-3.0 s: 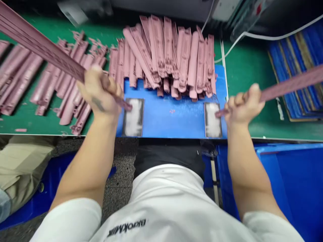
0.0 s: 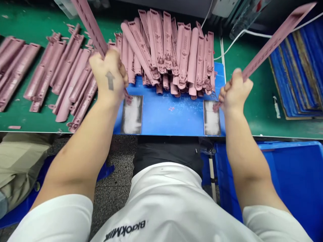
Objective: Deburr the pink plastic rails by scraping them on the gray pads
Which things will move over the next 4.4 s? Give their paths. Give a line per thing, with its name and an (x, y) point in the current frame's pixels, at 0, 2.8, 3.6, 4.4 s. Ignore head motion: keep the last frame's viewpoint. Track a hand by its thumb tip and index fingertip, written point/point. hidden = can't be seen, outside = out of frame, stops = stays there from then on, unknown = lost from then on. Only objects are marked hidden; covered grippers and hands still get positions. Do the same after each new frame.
pink plastic rail: (100, 42) (61, 130) (78, 35) (109, 40)
pink plastic rail: (262, 56) (280, 122) (271, 71) (262, 57)
left hand: (108, 49)/(105, 63) (122, 104)/(120, 109) (105, 53)/(106, 77) (126, 54)/(119, 72)
right hand: (243, 68)/(238, 82) (254, 104)/(247, 110) (264, 71)/(250, 95) (234, 68)/(238, 81)

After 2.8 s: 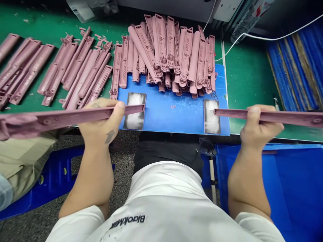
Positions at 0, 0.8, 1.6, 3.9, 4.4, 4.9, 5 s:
pink plastic rail: (71, 118) (91, 35) (117, 40) (84, 81) (82, 63) (91, 25) (133, 34)
pink plastic rail: (275, 117) (268, 71) (259, 58) (275, 93) (272, 88) (264, 70) (227, 51)
left hand: (126, 98)/(123, 103) (112, 52)/(112, 74) (131, 54)/(124, 70) (132, 77)/(131, 97) (126, 66)/(126, 90) outside (174, 19)/(178, 8)
right hand: (252, 101)/(246, 107) (262, 70)/(248, 94) (233, 69)/(237, 80) (243, 84)/(226, 99) (251, 81)/(231, 96) (242, 51)/(230, 55) (204, 40)/(206, 32)

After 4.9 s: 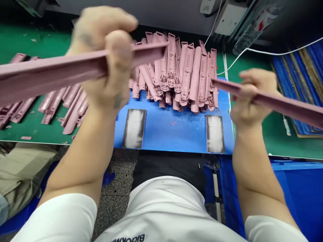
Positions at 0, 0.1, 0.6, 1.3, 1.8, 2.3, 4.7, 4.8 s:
pink plastic rail: (81, 67) (130, 62) (189, 75) stops
pink plastic rail: (273, 102) (229, 74) (184, 69) (184, 69) (184, 69) (184, 69) hidden hidden
pink plastic rail: (148, 67) (148, 67) (148, 67) (141, 72) (139, 91) (135, 108) (94, 172) (92, 173)
small trimming knife: (286, 125) (286, 125) hidden hidden hidden hidden (183, 129) (161, 139)
left hand: (118, 19)/(128, 30) (174, 44)/(177, 34) (146, 96)/(145, 91) (147, 100)/(144, 97) (136, 124)/(138, 119) (130, 151)/(133, 141) (107, 164)/(95, 167) (105, 165)/(94, 168)
right hand: (247, 79)/(233, 78) (204, 61)/(207, 53) (218, 106)/(214, 100) (218, 122)/(217, 120) (189, 134)/(189, 123) (141, 150)/(124, 146) (148, 150)/(141, 146) (133, 157)/(128, 152)

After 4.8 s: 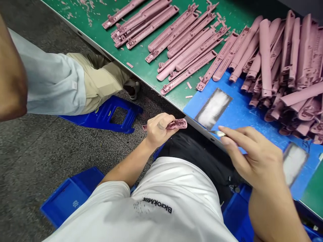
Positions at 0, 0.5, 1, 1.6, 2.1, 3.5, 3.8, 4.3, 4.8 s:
pink plastic rail: (168, 125) (160, 125) (155, 124) (151, 123) (150, 123) (156, 128) (158, 133) (154, 120) (160, 124)
small trimming knife: (221, 134) (179, 122) (166, 118) (159, 117) (159, 115) (161, 115) (163, 109) (166, 121) (162, 127)
left hand: (184, 126)/(175, 123) (174, 126)/(166, 123) (170, 125)/(162, 121) (165, 122)/(158, 120) (165, 123)/(158, 120) (166, 134)/(165, 126) (168, 138)/(167, 132) (163, 122)/(157, 113) (166, 124)/(163, 111)
right hand: (225, 138)/(220, 130) (194, 130)/(190, 124) (186, 128)/(182, 121) (181, 125)/(178, 120) (181, 124)/(178, 118) (183, 122)/(179, 116) (186, 116)/(183, 110) (181, 131)/(181, 129) (168, 135)/(167, 136)

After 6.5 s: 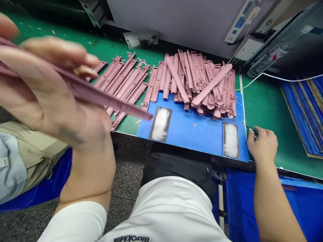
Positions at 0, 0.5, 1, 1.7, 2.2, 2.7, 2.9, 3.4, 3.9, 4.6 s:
pink plastic rail: hidden (208, 44) (193, 68) hidden hidden hidden hidden hidden hidden hidden
small trimming knife: (252, 131) (251, 132) (250, 131) (255, 138) stops
pink plastic rail: (150, 88) (150, 88) (150, 88) (151, 110) (157, 108) (212, 100) (199, 131) (194, 139) (186, 127) (225, 110)
pink plastic rail: (130, 106) (130, 106) (130, 106) (130, 106) (130, 106) (130, 106) (133, 102) (111, 111) (112, 130) (125, 125)
right hand: (246, 132)/(253, 135) (246, 134)/(250, 134) (247, 133)/(249, 133) (141, 109)/(152, 119) (142, 100)/(146, 117) (192, 121)/(198, 122) (189, 132)/(189, 132) (187, 138)/(185, 138) (178, 130)/(178, 130) (200, 138)/(202, 139)

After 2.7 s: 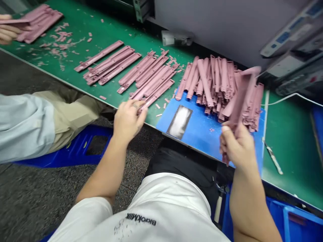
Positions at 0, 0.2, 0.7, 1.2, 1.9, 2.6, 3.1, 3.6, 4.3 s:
pink plastic rail: (239, 111) (221, 137) (214, 144) (204, 135) (255, 132) (236, 139) (233, 141) (319, 166) (233, 118)
pink plastic rail: (155, 96) (160, 96) (148, 100) (146, 117) (161, 115) (167, 99) (163, 102) stops
pink plastic rail: hidden hidden hidden hidden hidden hidden (160, 79) (107, 81) (179, 76)
left hand: (148, 110)/(149, 106) (152, 108)/(151, 106) (159, 121)/(148, 121) (159, 138)/(149, 136) (173, 106)/(169, 121) (161, 101)/(158, 96) (142, 83)/(144, 87) (77, 27)/(72, 31) (201, 106)/(179, 116)
right hand: (220, 126)/(222, 129) (210, 136)/(208, 136) (205, 142)/(201, 141) (197, 132)/(196, 132) (227, 144)/(225, 146) (221, 145)/(217, 146) (221, 147)/(217, 146) (285, 155)/(275, 164) (217, 127)/(220, 137)

